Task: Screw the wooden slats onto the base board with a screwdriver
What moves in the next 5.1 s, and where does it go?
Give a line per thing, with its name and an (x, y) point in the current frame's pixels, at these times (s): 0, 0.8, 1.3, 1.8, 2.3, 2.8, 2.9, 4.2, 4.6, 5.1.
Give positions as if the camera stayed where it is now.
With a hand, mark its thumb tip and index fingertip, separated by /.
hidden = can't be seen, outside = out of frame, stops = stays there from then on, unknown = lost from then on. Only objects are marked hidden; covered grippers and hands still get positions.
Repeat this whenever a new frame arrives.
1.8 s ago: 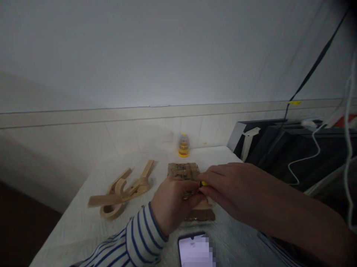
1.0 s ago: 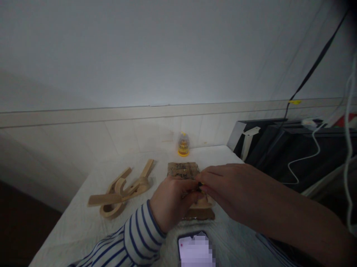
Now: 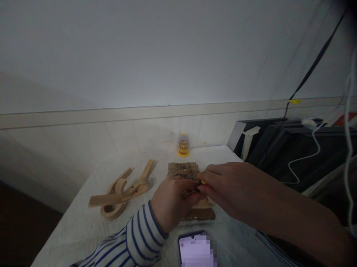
right hand: (208, 188)/(205, 190) (212, 190)/(206, 193) (210, 187)/(207, 192) (210, 189)/(207, 191) (215, 190)/(207, 194) (214, 188)/(209, 193) (213, 188)/(209, 192) (214, 191)/(205, 195) (214, 189)/(206, 194) (210, 188)/(206, 192)

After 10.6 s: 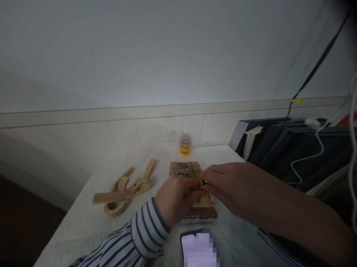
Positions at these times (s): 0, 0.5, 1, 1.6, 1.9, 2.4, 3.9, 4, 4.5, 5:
yellow and black screwdriver: (202, 183) (203, 183) (203, 181) (202, 184) (203, 185) (200, 190) (200, 185) (201, 186) (201, 181) (202, 180)
left hand: (205, 192)/(205, 197) (205, 191)/(205, 198) (204, 191)/(206, 194) (205, 193)/(207, 192) (206, 194)/(208, 194) (196, 206)/(196, 200) (195, 199)/(195, 204) (199, 201)/(198, 200) (202, 190)/(200, 194) (205, 191)/(204, 195)
right hand: (213, 186)/(208, 190) (209, 186)/(210, 189) (209, 186)/(208, 187) (216, 187)/(208, 192) (217, 188)/(209, 192) (216, 191)/(208, 198) (216, 185)/(204, 186) (218, 187)/(205, 188) (209, 184)/(203, 187) (210, 183)/(206, 188)

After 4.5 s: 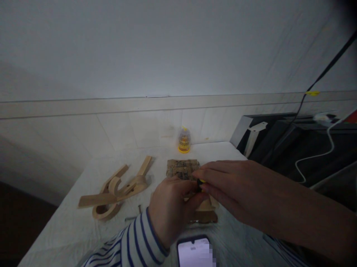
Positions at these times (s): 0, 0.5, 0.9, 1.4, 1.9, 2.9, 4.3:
left hand: (202, 194)/(199, 198) (205, 195)/(204, 200) (204, 196)/(207, 200) (204, 193)/(202, 189) (204, 194)/(204, 193) (203, 192)/(205, 193) (205, 195)/(204, 196)
right hand: (210, 190)/(203, 193) (212, 188)/(207, 193) (208, 187)/(204, 192) (208, 191)/(196, 189) (208, 187)/(197, 192) (207, 186)/(204, 193) (209, 190)/(201, 192)

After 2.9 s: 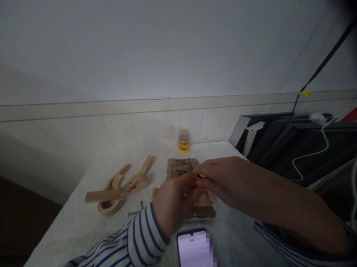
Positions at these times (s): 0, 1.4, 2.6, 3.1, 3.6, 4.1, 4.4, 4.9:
yellow and black screwdriver: (200, 179) (199, 182) (198, 184) (199, 187) (198, 187) (199, 186) (197, 181) (198, 181)
left hand: (201, 187)/(203, 188) (202, 190)/(202, 191) (197, 194)/(197, 191) (169, 196)/(166, 203) (168, 197)/(166, 203) (194, 196)/(194, 186) (201, 190)/(198, 195) (202, 191)/(200, 196)

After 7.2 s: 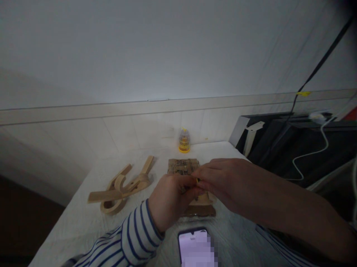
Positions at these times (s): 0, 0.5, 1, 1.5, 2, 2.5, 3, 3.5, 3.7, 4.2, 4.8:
yellow and black screwdriver: (198, 182) (199, 181) (203, 180) (200, 180) (201, 180) (201, 178) (202, 178) (204, 177) (204, 177) (204, 176) (200, 186)
right hand: (209, 185)/(202, 190) (204, 183)/(200, 187) (206, 187)/(197, 184) (209, 182)/(201, 186) (209, 184)/(206, 188) (203, 180)/(204, 182) (206, 183)/(202, 187) (202, 183)/(206, 184) (201, 183)/(207, 182) (195, 180)/(204, 180) (195, 170)/(196, 169)

